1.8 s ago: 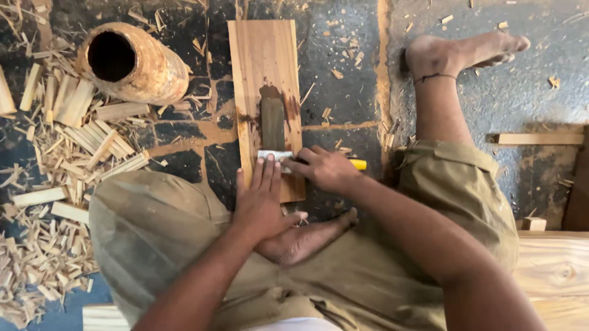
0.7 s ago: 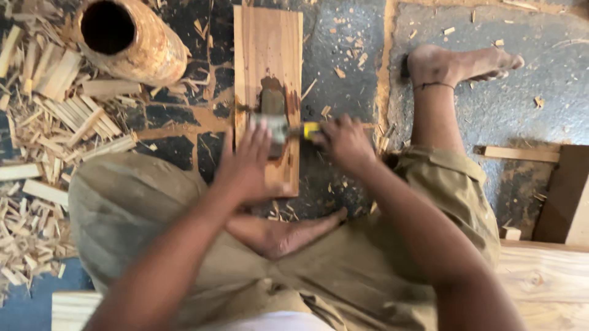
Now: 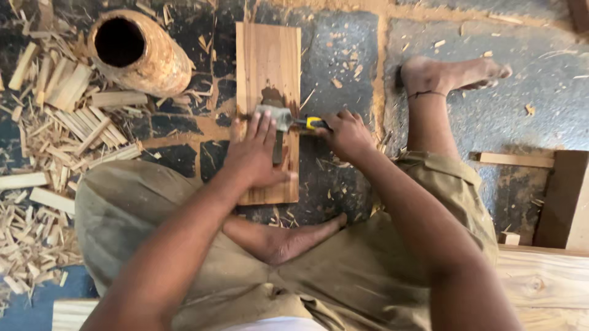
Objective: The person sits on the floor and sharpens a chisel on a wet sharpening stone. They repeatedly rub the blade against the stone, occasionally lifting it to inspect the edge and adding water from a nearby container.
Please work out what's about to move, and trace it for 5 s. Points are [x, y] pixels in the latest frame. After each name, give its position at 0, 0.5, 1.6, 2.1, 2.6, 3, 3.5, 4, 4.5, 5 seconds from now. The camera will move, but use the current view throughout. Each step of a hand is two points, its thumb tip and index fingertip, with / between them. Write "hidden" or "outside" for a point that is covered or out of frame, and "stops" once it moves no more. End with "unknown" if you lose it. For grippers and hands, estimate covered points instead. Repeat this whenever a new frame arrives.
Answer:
wide chisel with yellow and black handle: [308, 122] [313, 125] [310, 152] [302, 154] [299, 155] [299, 132] [303, 131] [305, 144] [307, 147] [301, 140]
left hand: [292, 176]/[271, 117] [297, 179]/[276, 120] [296, 212]/[274, 154] [287, 214]/[265, 156] [285, 214]/[262, 157] [281, 192]/[260, 133] [286, 192]/[266, 130] [289, 200]/[270, 139] [289, 201]/[272, 141] [275, 127]/[243, 92]
right hand: [317, 129]/[323, 114] [322, 135]/[328, 121] [310, 157]/[289, 147] [302, 157]/[277, 148] [296, 157]/[274, 149] [298, 146]/[276, 131] [300, 139]/[280, 125] [304, 153]/[282, 137] [308, 157]/[284, 139] [305, 126]/[296, 129]

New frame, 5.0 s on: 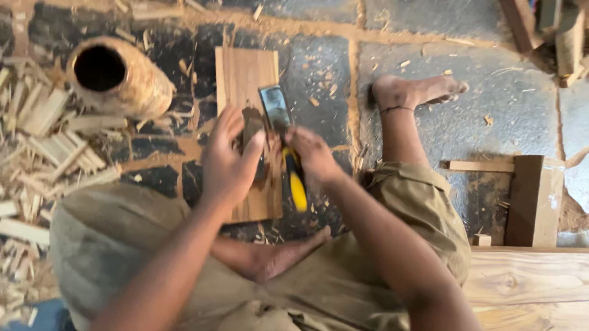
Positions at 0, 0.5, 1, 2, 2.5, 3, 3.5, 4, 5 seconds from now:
wide chisel with yellow and black handle: [286, 149] [295, 214] [316, 237] [328, 246] [329, 205] [290, 173] [279, 169] [289, 174] [317, 171]
left hand: [261, 136]/[230, 105] [315, 192]/[292, 189] [325, 200]/[295, 204] [294, 211]/[292, 204] [198, 142]/[170, 130] [160, 93]/[116, 60] [247, 117]/[252, 127] [272, 172]/[287, 145] [165, 83]/[144, 67]
right hand: [289, 136]/[281, 139] [305, 216]/[284, 209] [319, 234]/[304, 233] [329, 239]/[317, 239] [325, 192]/[319, 186] [289, 187]/[279, 173] [283, 182]/[264, 169] [297, 187]/[274, 175] [326, 195]/[301, 166]

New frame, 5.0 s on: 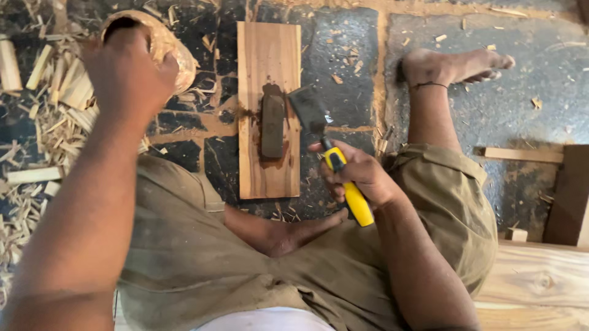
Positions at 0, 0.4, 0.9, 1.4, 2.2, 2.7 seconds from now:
wide chisel with yellow and black handle: [330, 153] [320, 152] [300, 148] [294, 150] [298, 158] [340, 138]
left hand: [175, 60]/[154, 43] [172, 53]/[141, 44] [270, 92]/[275, 101] [270, 166]/[294, 129] [250, 131]/[263, 93] [253, 94]/[252, 87]
right hand: [338, 179]/[313, 148] [324, 170]/[304, 145] [307, 168]/[304, 139] [305, 173]/[303, 149] [310, 184]/[303, 148] [346, 165]/[348, 128]

